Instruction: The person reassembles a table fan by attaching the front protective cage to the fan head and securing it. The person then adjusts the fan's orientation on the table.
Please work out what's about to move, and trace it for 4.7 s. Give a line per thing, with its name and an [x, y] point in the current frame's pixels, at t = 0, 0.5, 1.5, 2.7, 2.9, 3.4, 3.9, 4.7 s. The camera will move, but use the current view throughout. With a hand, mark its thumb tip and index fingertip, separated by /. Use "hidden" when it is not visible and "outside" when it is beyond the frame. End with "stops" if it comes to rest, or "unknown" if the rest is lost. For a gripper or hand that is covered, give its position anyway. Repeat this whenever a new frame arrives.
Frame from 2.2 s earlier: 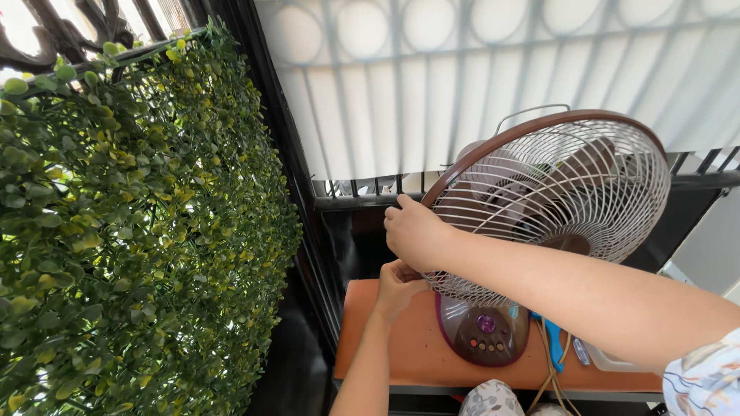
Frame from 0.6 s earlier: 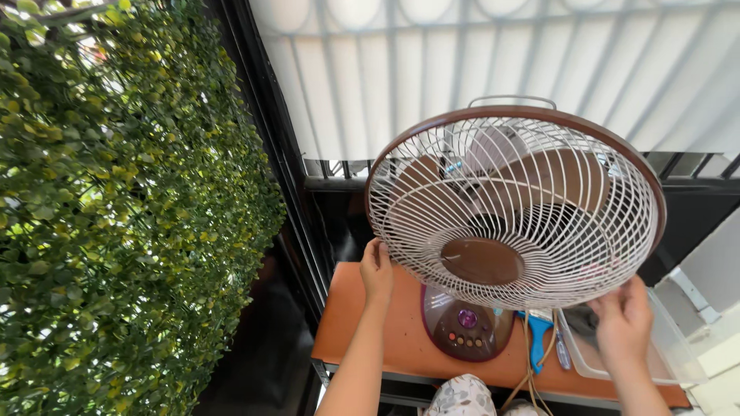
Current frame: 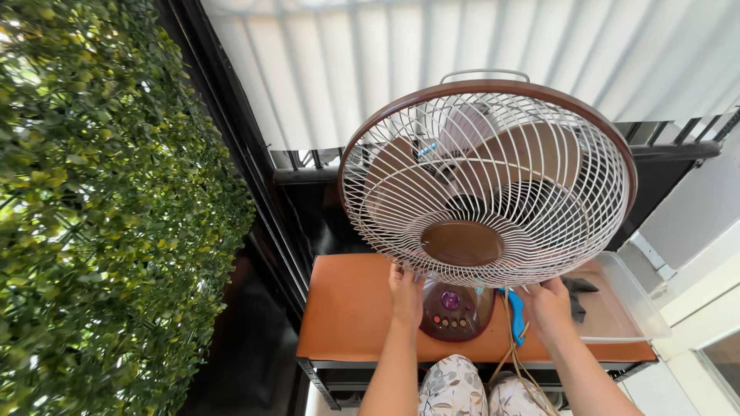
mauve table fan: [468, 194] [469, 194] [467, 191] [478, 198] [475, 195] [447, 202] [428, 196] [429, 189]
brown-rimmed wire front fan cage: [476, 208] [478, 206] [461, 201] [436, 192] [422, 186] [376, 165] [375, 148] [383, 139]
left hand: [410, 264]/[406, 253] [418, 266]/[408, 247] [408, 254]/[418, 241] [482, 290]/[391, 244] [447, 288]/[371, 233] [363, 269]/[333, 211] [327, 261]/[310, 196] [338, 251]/[320, 239]
right hand: [526, 275]/[530, 258] [521, 270]/[529, 256] [506, 283]/[520, 266] [458, 308]/[462, 296] [436, 307]/[436, 297] [377, 331]/[376, 283] [439, 289]/[437, 279] [403, 256]/[399, 252]

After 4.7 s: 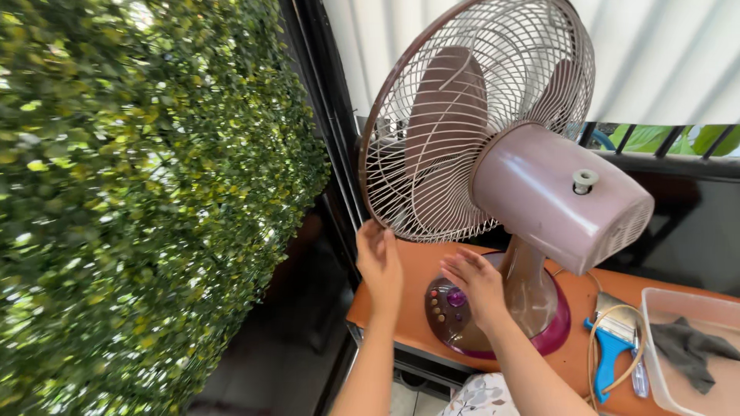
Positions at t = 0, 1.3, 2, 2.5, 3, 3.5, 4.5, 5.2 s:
mauve table fan: [509, 191] [500, 186] [497, 192] [504, 193] [494, 196] [497, 201] [508, 195] [457, 186]
brown-rimmed wire front fan cage: [462, 121] [429, 133] [432, 122] [432, 120] [463, 152] stops
left hand: [390, 235]/[375, 218] [425, 246]/[396, 242] [417, 252]/[398, 246] [420, 256]/[400, 251] [454, 291]/[444, 278] [508, 237]/[475, 226] [596, 213]/[478, 216] [409, 178]/[427, 185]
right hand: [461, 257]/[458, 251] [441, 253]/[440, 239] [447, 243]/[440, 238] [444, 253]/[440, 242] [525, 283]/[523, 272] [576, 239]/[615, 194] [601, 241]/[606, 213] [438, 287]/[471, 228]

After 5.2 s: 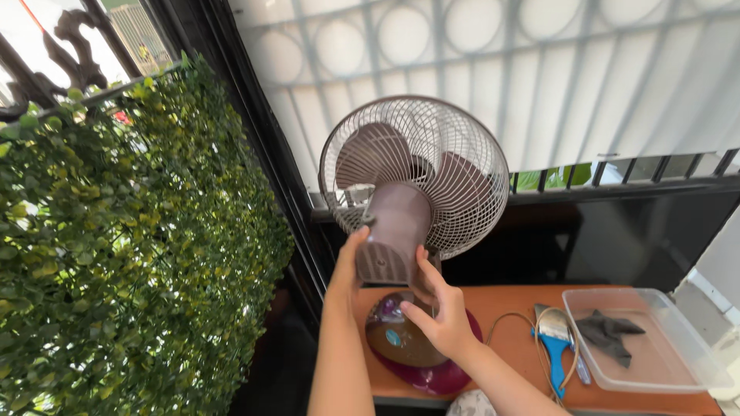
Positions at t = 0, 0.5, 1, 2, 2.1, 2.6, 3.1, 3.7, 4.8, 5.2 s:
mauve table fan: [402, 225] [395, 223] [394, 227] [391, 212] stops
brown-rimmed wire front fan cage: [416, 171] [416, 171] [411, 170] [412, 165] [412, 163] [407, 168] [411, 168] [415, 189] [422, 171] [413, 162]
left hand: [363, 225]/[379, 229] [384, 301]/[394, 294] [444, 258]/[437, 253] [438, 253]/[438, 246] [438, 250]/[438, 245] [452, 246]/[443, 234] [469, 240]/[466, 230] [478, 243]/[481, 236] [473, 247]/[471, 235] [465, 238]/[454, 226]
right hand: [405, 305]/[418, 252] [488, 258]/[489, 248] [470, 247]/[470, 230] [460, 244]/[468, 225] [459, 243]/[468, 225] [466, 242]/[470, 228] [486, 220]/[488, 208] [483, 231]/[487, 217] [494, 229]/[502, 184] [483, 218]/[489, 176]

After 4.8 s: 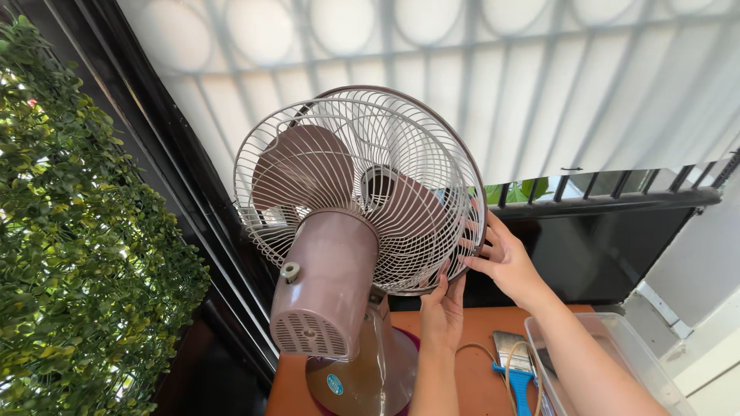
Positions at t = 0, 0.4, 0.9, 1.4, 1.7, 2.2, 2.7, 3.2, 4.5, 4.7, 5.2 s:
brown-rimmed wire front fan cage: [379, 190] [368, 179] [367, 186] [390, 212] [435, 217] [495, 213] [534, 219] [458, 170] [348, 161] [346, 170] [357, 178]
left hand: [442, 276]/[439, 261] [433, 265]/[420, 249] [431, 267]/[416, 251] [456, 297]/[435, 284] [482, 321]/[461, 302] [504, 337]/[481, 310] [485, 342]/[463, 323] [269, 317]/[268, 312] [227, 160]/[230, 168] [220, 168]/[224, 169] [233, 173]/[237, 170]
right hand: [468, 260]/[475, 204] [454, 245]/[460, 193] [454, 241]/[457, 199] [481, 266]/[487, 244] [526, 295]/[527, 275] [562, 319]/[581, 293] [582, 331]/[606, 290] [546, 246]/[553, 203] [443, 176]/[435, 150] [444, 186]/[432, 165] [457, 199]/[440, 180]

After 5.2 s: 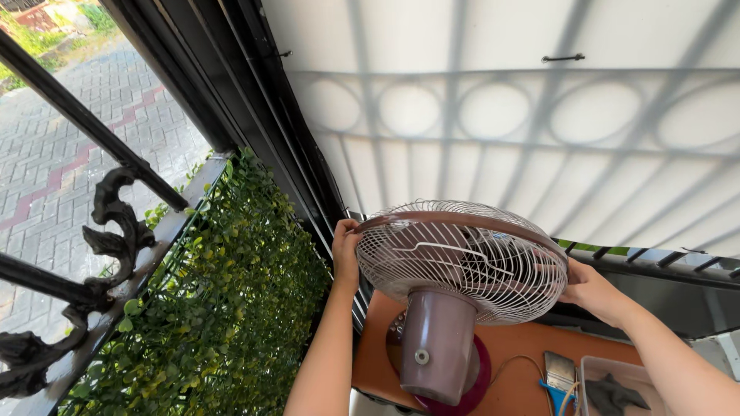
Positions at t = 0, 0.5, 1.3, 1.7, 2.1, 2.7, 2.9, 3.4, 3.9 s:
brown-rimmed wire front fan cage: [462, 252] [468, 255] [464, 257] [462, 259] [463, 258] [459, 255] [456, 254] [443, 253] [433, 253]
left hand: [358, 235]/[359, 229] [371, 228]/[371, 222] [366, 228]/[371, 224] [363, 228]/[368, 224] [362, 226]/[368, 224] [364, 228]/[368, 213] [361, 237]/[368, 219] [363, 276]/[352, 255] [364, 286]/[346, 265]
right hand: [553, 289]/[540, 256] [562, 316]/[556, 283] [555, 314]/[565, 296] [557, 314]/[562, 290] [531, 329]/[565, 280] [527, 311]/[566, 281] [533, 306]/[566, 275] [532, 283]/[548, 244] [525, 270]/[536, 227]

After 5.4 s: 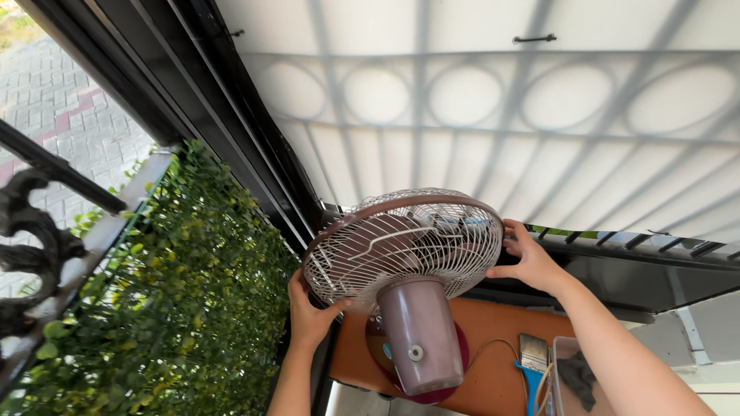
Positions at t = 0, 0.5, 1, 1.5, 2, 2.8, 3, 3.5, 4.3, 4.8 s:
mauve table fan: [410, 295] [414, 288] [415, 292] [433, 319] [416, 341] [405, 344] [404, 340] [403, 296] stops
brown-rimmed wire front fan cage: [405, 239] [410, 232] [420, 237] [460, 233] [444, 258] [480, 304] [479, 309] [476, 263] stops
left hand: [351, 300]/[303, 267] [333, 294]/[316, 281] [366, 323]/[339, 302] [450, 401]/[376, 375] [435, 400]/[354, 387] [371, 355]/[328, 309] [374, 385]/[347, 377] [450, 325]/[457, 318] [452, 324]/[455, 314] [424, 334]/[445, 316]
right hand: [486, 272]/[499, 222] [480, 281]/[500, 232] [488, 292]/[516, 251] [507, 306]/[553, 278] [502, 337]/[526, 306] [502, 390]/[515, 381] [502, 397]/[516, 388] [501, 398]/[516, 388] [475, 389]/[518, 374] [447, 370]/[500, 338]

